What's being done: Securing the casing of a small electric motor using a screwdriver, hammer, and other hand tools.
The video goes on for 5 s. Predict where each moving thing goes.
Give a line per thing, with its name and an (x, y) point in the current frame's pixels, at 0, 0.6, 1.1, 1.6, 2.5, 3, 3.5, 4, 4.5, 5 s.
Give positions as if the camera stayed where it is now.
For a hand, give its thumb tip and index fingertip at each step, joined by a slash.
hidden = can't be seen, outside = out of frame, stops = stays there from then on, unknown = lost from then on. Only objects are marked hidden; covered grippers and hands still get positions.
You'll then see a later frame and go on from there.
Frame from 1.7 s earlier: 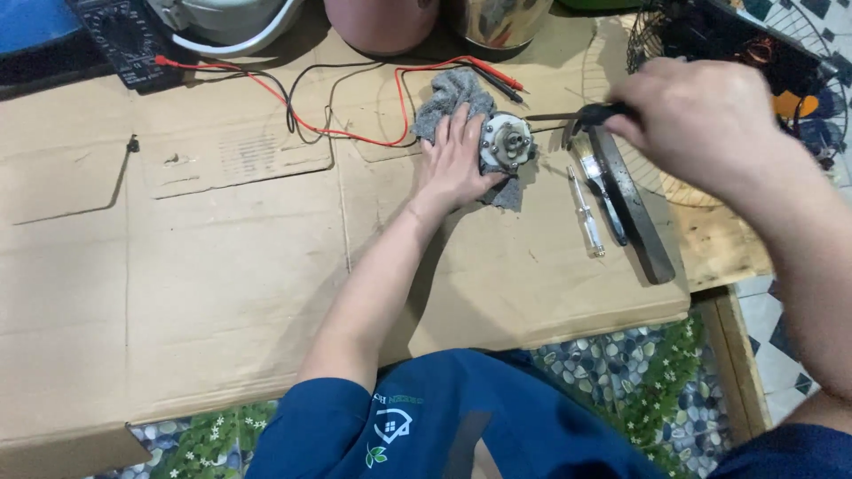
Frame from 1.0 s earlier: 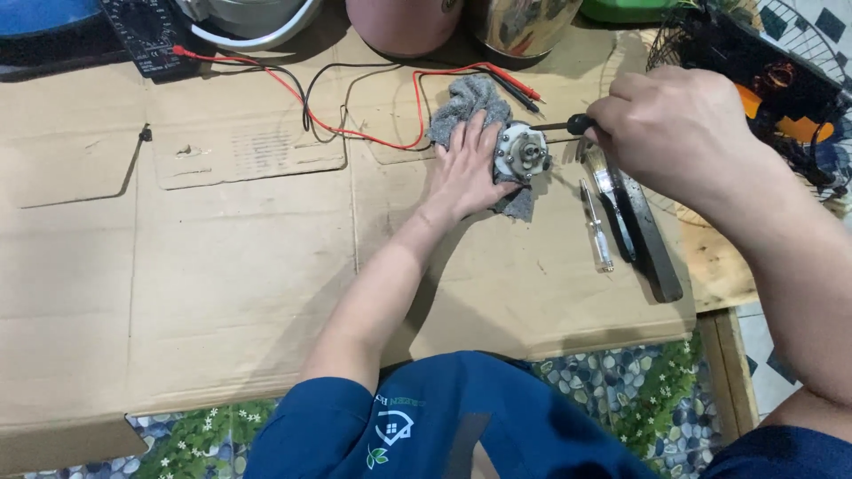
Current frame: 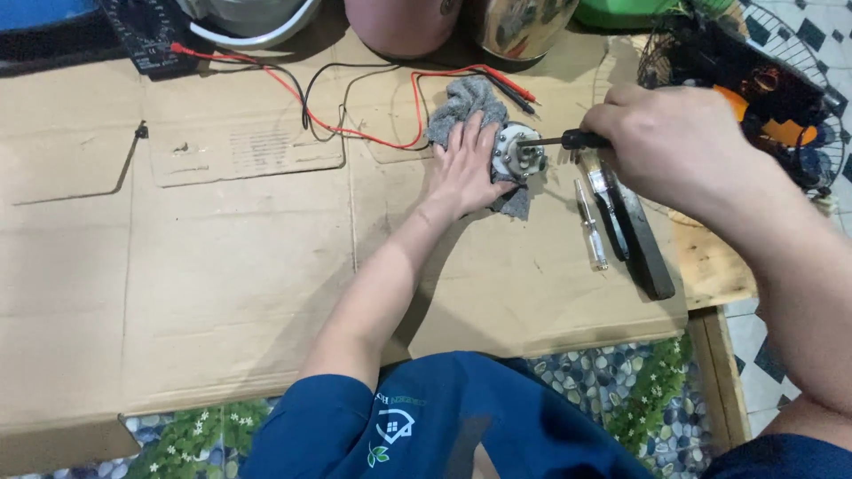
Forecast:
black-handled screwdriver: (574, 140) (535, 147) (540, 142) (544, 122) (524, 129) (533, 124) (533, 120) (518, 142) (513, 145) (506, 151)
right hand: (618, 137)/(603, 136) (574, 134)/(580, 164) (596, 122)/(576, 138) (596, 125)/(581, 127) (554, 121)/(554, 127) (530, 133)/(548, 106) (567, 104)/(551, 102) (552, 122)/(557, 131) (547, 137)/(548, 139) (538, 145)/(544, 159)

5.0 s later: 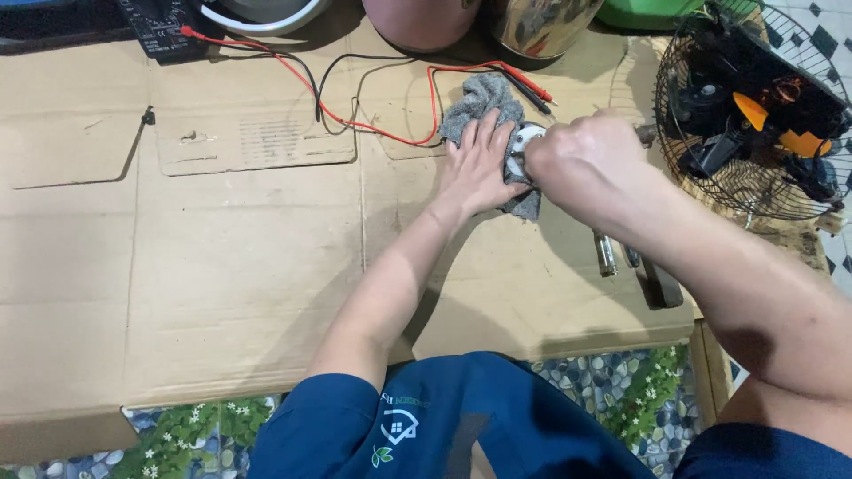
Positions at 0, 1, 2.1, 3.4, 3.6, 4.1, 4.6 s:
black-handled screwdriver: (522, 156) (547, 136) (543, 137) (554, 129) (555, 128) (561, 125) (565, 124)
right hand: (556, 151)/(561, 166) (574, 128)/(557, 122) (548, 128)/(564, 115) (607, 120)/(588, 132) (603, 118)/(589, 130) (584, 120)/(589, 123) (591, 115)/(595, 123)

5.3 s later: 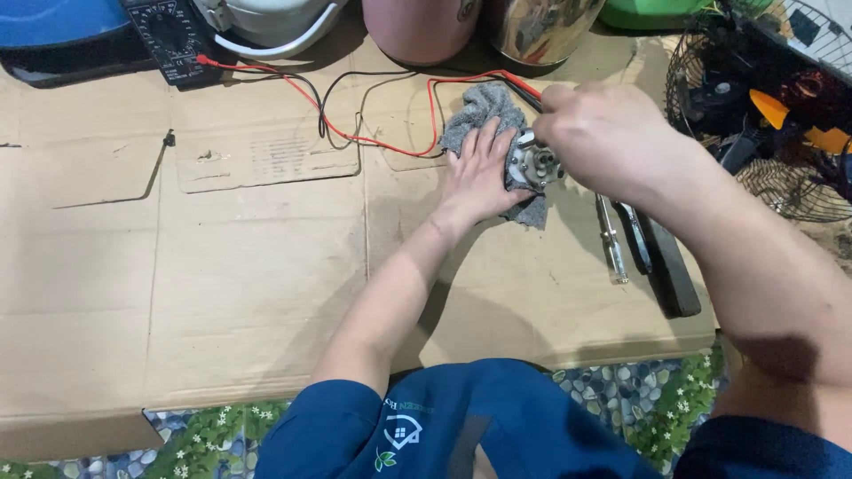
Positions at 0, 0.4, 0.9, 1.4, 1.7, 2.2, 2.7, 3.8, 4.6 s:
black-handled screwdriver: (537, 142) (569, 132) (565, 136) (537, 160) (532, 166) (548, 152) (536, 155) stops
right hand: (581, 140)/(569, 144) (583, 156)/(571, 102) (581, 123)/(584, 132) (560, 157)/(566, 175) (553, 174)/(565, 188) (558, 155)/(571, 142) (553, 167)/(569, 170) (561, 169)/(569, 181) (566, 167)/(568, 170)

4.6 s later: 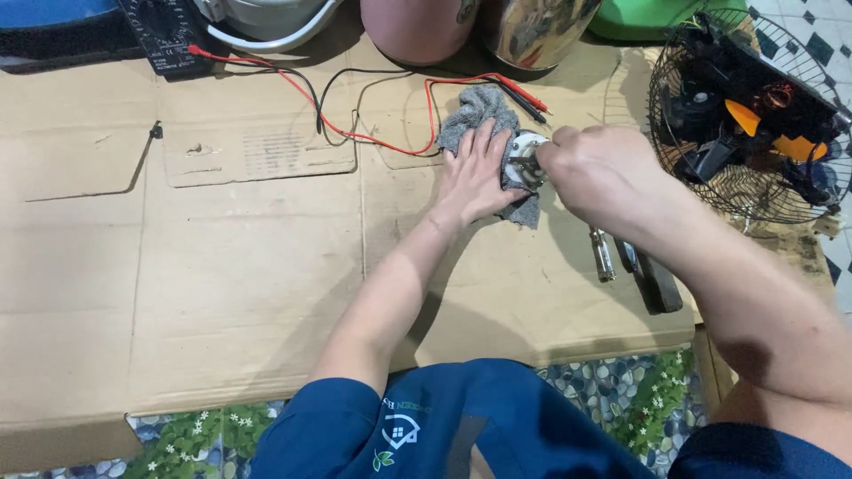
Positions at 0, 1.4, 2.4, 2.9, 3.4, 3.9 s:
black-handled screwdriver: (532, 160) (532, 158) (531, 153) (537, 147) (545, 140) (551, 141)
right hand: (562, 165)/(564, 168) (524, 144)/(566, 138) (549, 142)/(537, 142) (558, 160)/(552, 140) (609, 142)/(587, 147) (604, 137)/(593, 149)

